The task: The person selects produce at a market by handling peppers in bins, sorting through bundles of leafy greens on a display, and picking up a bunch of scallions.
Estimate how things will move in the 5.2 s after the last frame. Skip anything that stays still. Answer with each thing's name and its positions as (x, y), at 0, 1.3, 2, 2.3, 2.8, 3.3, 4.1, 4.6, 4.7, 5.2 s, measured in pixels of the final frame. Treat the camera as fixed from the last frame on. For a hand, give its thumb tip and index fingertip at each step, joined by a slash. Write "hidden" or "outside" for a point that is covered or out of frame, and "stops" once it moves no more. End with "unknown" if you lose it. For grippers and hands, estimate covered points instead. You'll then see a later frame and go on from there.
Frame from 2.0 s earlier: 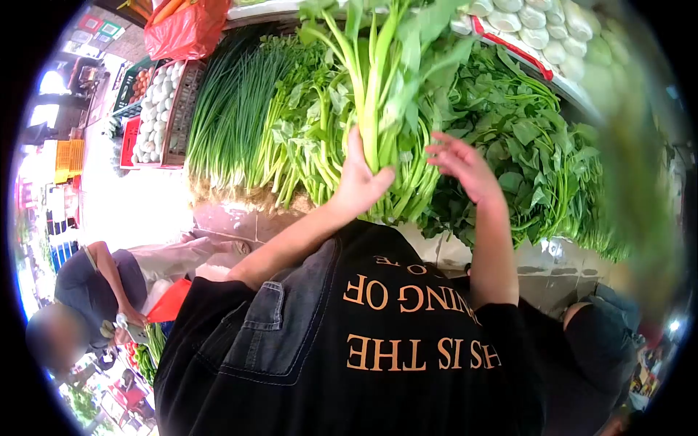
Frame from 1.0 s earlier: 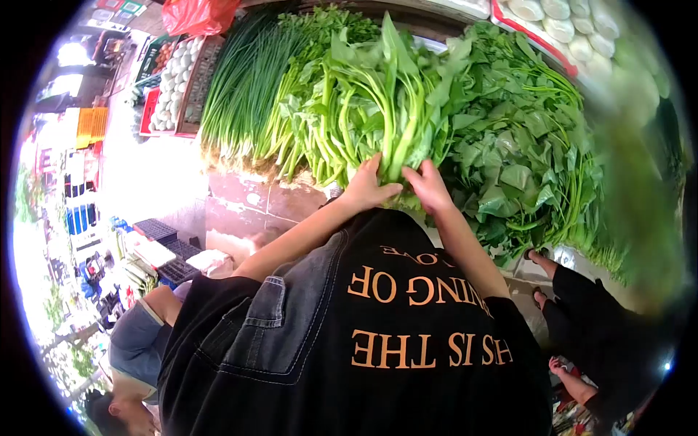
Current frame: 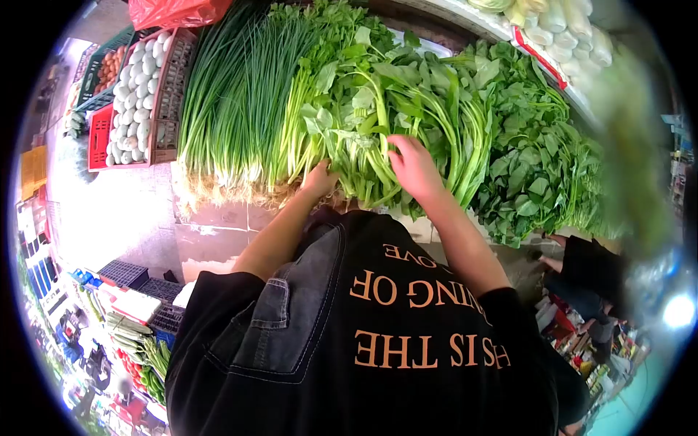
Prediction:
leafy water spinach stalk: hidden (380, 96) (392, 37) (493, 72) (449, 144) (431, 96) (413, 136) stops
left hand: (338, 175)/(326, 161) (391, 118)/(387, 115) (394, 45)/(389, 28) (482, 116)/(475, 90) (445, 175)/(441, 164) (429, 114)/(435, 118) (318, 197)/(322, 188) (300, 166)/(299, 164) (302, 146)/(301, 144) (339, 97)/(336, 100)
right hand: (392, 153)/(393, 139) (430, 194)/(442, 169) (475, 209)/(485, 191) (476, 224)/(488, 210) (456, 201)/(467, 184) (444, 188)/(451, 167) (488, 182)/(481, 172) (494, 203)/(487, 192) (490, 214)/(484, 206) (424, 281)/(426, 278)

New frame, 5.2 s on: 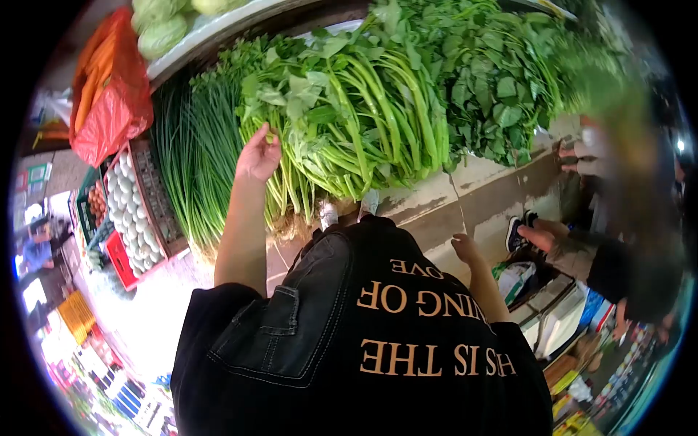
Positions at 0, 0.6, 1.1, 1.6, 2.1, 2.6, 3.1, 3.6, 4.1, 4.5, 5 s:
left hand: (264, 125)/(267, 128) (380, 164)/(368, 143) (384, 164)/(374, 152) (366, 121)/(329, 103) (379, 110)/(340, 96) (370, 128)/(353, 102) (377, 125)/(376, 106) (392, 109)/(370, 92) (560, 185)/(574, 170) (569, 185)/(577, 175) (569, 155)/(573, 145)
right hand: (452, 240)/(455, 236) (418, 299)/(420, 296) (436, 300)/(438, 296) (425, 336)/(423, 333) (441, 313)/(440, 310) (430, 306)/(431, 302) (438, 295)/(438, 292) (478, 290)/(475, 287) (493, 290)/(489, 291) (515, 285)/(513, 285) (562, 223)/(559, 222)

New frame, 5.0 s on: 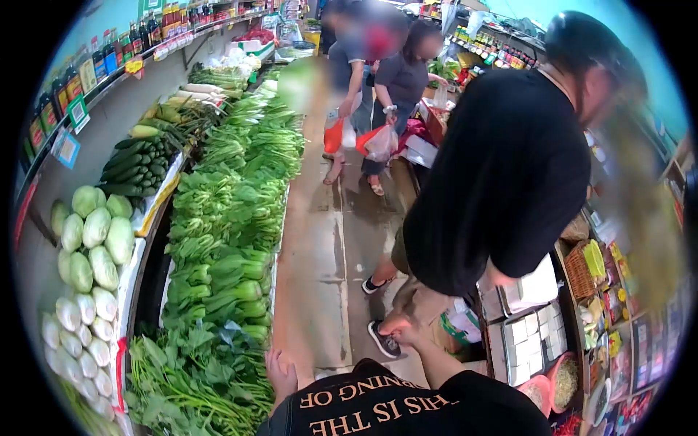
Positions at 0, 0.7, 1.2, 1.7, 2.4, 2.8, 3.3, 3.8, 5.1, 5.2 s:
left hand: (290, 365)/(280, 351) (268, 271)/(261, 263) (251, 271)/(245, 266) (246, 304)/(240, 299) (260, 291)/(256, 285) (297, 161)/(299, 139) (361, 119)/(388, 95) (326, 134)/(327, 118) (252, 263)/(248, 258) (253, 278)/(249, 271)
right hand: (392, 334)/(391, 334) (372, 263)/(372, 263) (345, 256)/(346, 257) (335, 258)/(337, 260) (348, 263)/(348, 263) (368, 272)/(367, 276) (388, 288)/(388, 291) (379, 277)/(378, 279) (361, 270)/(363, 271) (360, 271)/(361, 271)

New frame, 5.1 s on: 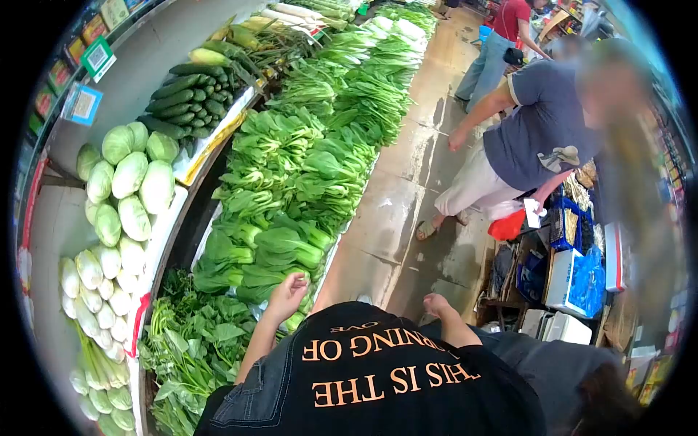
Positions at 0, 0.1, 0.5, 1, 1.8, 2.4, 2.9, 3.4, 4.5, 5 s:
left hand: (306, 288)/(303, 276) (303, 301)/(301, 287) (293, 311)/(291, 295) (302, 319)/(299, 303) (310, 323)/(309, 307) (320, 316)/(319, 300) (332, 303)/(325, 292) (351, 347)/(341, 347) (360, 429)/(357, 428) outside
right hand: (424, 301)/(425, 299) (422, 298)/(424, 295) (398, 286)/(398, 281) (413, 303)/(414, 297) (419, 310)/(420, 306) (423, 307)/(424, 302) (428, 277)/(427, 274) (453, 254)/(451, 253) (346, 321)/(341, 319) (322, 319)/(322, 317)

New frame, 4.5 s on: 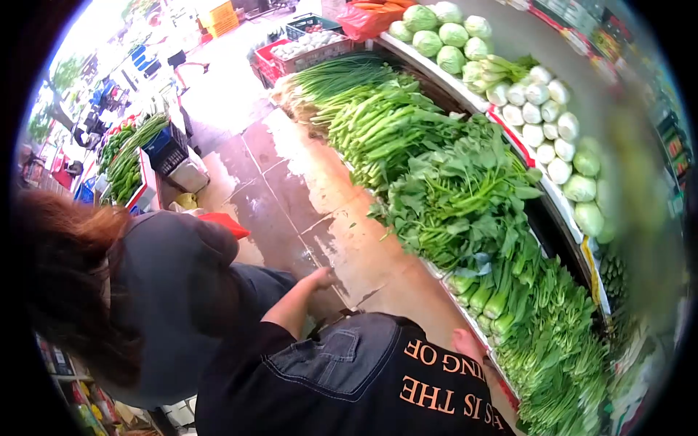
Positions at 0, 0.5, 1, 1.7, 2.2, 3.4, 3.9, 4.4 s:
left hand: (337, 281)/(333, 275) (317, 142)/(311, 124) (251, 150)/(246, 144) (214, 144)/(214, 145) (175, 139)/(175, 141) (207, 78)/(208, 80) (234, 59)/(236, 61) (224, 78)/(225, 80)
right hand: (455, 335)/(456, 330) (451, 310)/(450, 309) (401, 245)/(400, 247) (298, 113)/(302, 110) (286, 96)/(298, 92) (286, 81)/(299, 84) (269, 98)/(269, 101) (256, 89)/(261, 92)

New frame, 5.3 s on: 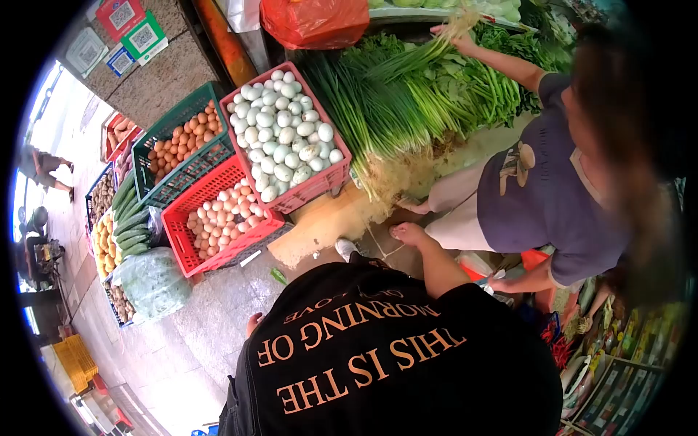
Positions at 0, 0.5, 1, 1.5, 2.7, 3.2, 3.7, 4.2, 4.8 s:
left hand: (265, 317)/(259, 314) (268, 301)/(265, 296) (267, 295)/(262, 290) (298, 239)/(295, 234) (268, 288)/(265, 283) (272, 294)/(269, 289) (272, 296)/(268, 290) (278, 302)/(273, 296) (280, 310)/(274, 306)
right hand: (395, 234)/(396, 230) (404, 233)/(404, 230) (416, 242)/(414, 244) (421, 253)/(423, 256) (416, 250)/(417, 252) (411, 244)/(411, 242) (403, 230)/(401, 230) (397, 225)/(398, 225) (392, 230)/(392, 229)

